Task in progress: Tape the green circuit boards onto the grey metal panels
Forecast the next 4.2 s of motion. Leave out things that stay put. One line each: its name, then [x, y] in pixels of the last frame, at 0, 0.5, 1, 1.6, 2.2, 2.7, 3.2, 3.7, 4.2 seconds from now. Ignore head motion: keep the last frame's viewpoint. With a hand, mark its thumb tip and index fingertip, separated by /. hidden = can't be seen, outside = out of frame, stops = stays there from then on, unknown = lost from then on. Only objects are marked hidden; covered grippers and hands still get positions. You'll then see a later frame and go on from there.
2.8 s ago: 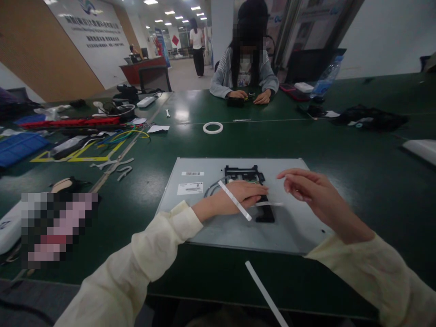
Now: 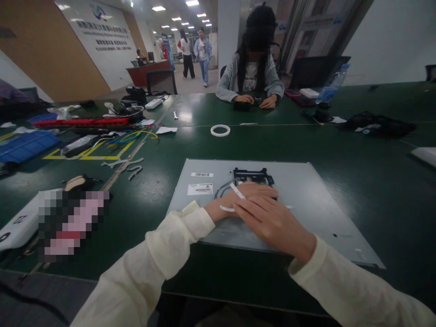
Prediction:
white tape strip: [229, 209] [269, 173] [256, 192] [265, 183] [275, 193] [253, 197] stops
right hand: [245, 212]/[236, 207] [274, 178]/[272, 168] [263, 196]/[252, 191] [273, 187]/[268, 178] [270, 188]/[267, 187] [254, 197]/[247, 195] [252, 193]/[244, 180] [286, 181]/[282, 180] [279, 203]/[280, 207]

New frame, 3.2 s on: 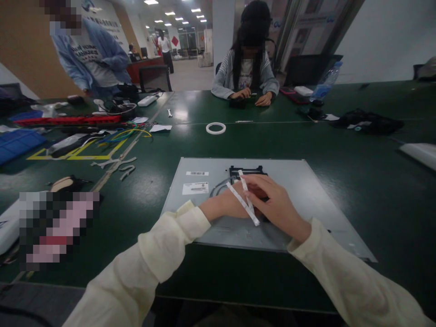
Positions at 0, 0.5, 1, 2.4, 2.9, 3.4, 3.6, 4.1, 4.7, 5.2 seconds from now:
left hand: [263, 210]/[269, 204] [265, 212]/[276, 196] [265, 210]/[277, 195] [268, 209]/[263, 209] [265, 207]/[278, 199] [267, 209]/[278, 205] stops
right hand: [248, 192]/[240, 179] [282, 178]/[278, 178] [276, 201]/[276, 205] [277, 202]/[283, 208] [278, 202]/[283, 208] stops

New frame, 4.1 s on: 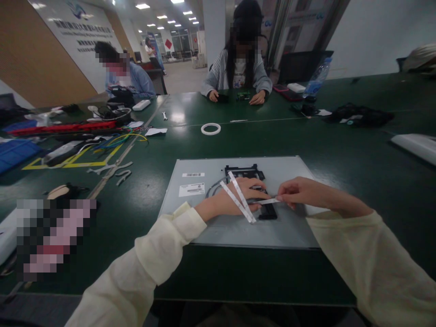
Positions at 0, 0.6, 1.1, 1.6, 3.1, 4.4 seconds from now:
white tape strip: [241, 196] [242, 197] [243, 197] [242, 196] [242, 196] [180, 153]
white tape strip: [236, 201] [238, 202] [238, 202] [238, 202] [238, 202] [171, 153]
white tape strip: [270, 201] [274, 199] [275, 200] [274, 200] [277, 200] [261, 205]
left hand: [262, 207]/[271, 199] [258, 203]/[273, 201] [261, 204]/[273, 202] [259, 203]/[273, 202] [258, 203]/[274, 201] [196, 170]/[204, 166]
right hand: [274, 200]/[283, 206] [273, 200]/[282, 207] [272, 202]/[281, 206] [273, 202]/[280, 205] [280, 183]/[280, 185] [258, 196]/[253, 180]

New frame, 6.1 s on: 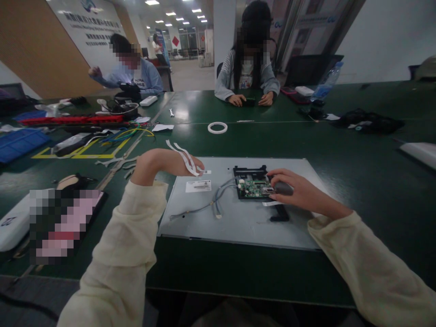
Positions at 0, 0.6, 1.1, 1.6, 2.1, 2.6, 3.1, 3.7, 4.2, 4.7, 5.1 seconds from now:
white tape strip: [188, 156] [250, 189] [260, 208] [263, 211] [262, 208] [260, 207] [261, 205] [280, 165] [267, 171] stops
white tape strip: [182, 156] [242, 195] [253, 212] [256, 217] [256, 214] [254, 213] [253, 211] [254, 213] [253, 211] [245, 182] [242, 180]
white tape strip: [273, 203] [273, 203] [285, 202] [285, 202] [283, 203] [278, 203] [279, 202] stops
left hand: [203, 174]/[204, 173] [262, 202]/[266, 203] [272, 214]/[282, 208] [274, 214]/[279, 208] [270, 214]/[272, 209] [269, 215]/[268, 212] [268, 216]/[270, 216] [271, 213]/[268, 213] [269, 213]/[265, 213] [259, 175]/[262, 168] [258, 178]/[260, 165]
right hand: [272, 196]/[273, 190] [282, 187]/[282, 190] [278, 199]/[284, 205] [280, 198]/[287, 205] [286, 198]/[295, 205] [275, 193]/[282, 206] [264, 219]/[268, 227] [282, 172]/[283, 178] [277, 174]/[270, 170] stops

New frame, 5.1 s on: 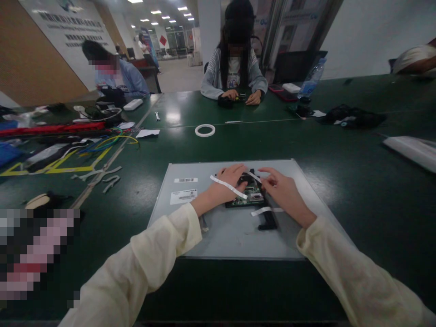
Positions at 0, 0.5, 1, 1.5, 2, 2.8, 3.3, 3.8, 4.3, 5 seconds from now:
white tape strip: [229, 186] [228, 186] [228, 186] [229, 187] [229, 187] [229, 186] [229, 186] [229, 187] [228, 189] [241, 178]
white tape strip: [266, 210] [266, 210] [266, 210] [266, 210] [266, 210] [264, 209] [257, 213] [259, 223] stops
right hand: [262, 180]/[257, 172] [263, 179]/[258, 173] [261, 180]/[257, 173] [263, 182]/[259, 174] [266, 187]/[265, 175] [264, 200]/[261, 204] [257, 211]/[255, 215] [251, 200]/[242, 191] [248, 203]/[240, 202] [261, 190]/[253, 190]

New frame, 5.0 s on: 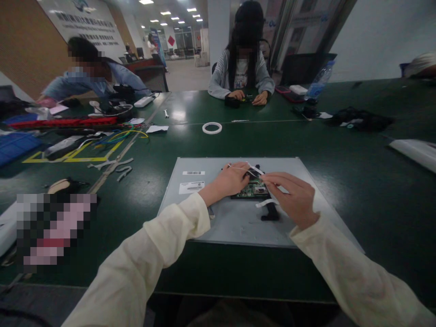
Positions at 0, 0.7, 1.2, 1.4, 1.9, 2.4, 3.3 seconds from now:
white tape strip: [248, 170] [245, 172] [223, 179] [218, 183] [219, 186] [219, 190] [221, 181]
left hand: [250, 176]/[252, 170] [214, 171]/[219, 174] [213, 181]/[216, 178] [209, 179]/[216, 175] [217, 190]/[223, 179] [217, 188]/[223, 175] [202, 170]/[206, 161]
right hand: [267, 180]/[259, 181] [265, 181]/[259, 177] [235, 192]/[229, 189] [226, 201]/[221, 201] [222, 204]/[218, 202] [220, 216]/[221, 217] [219, 235]/[205, 215]

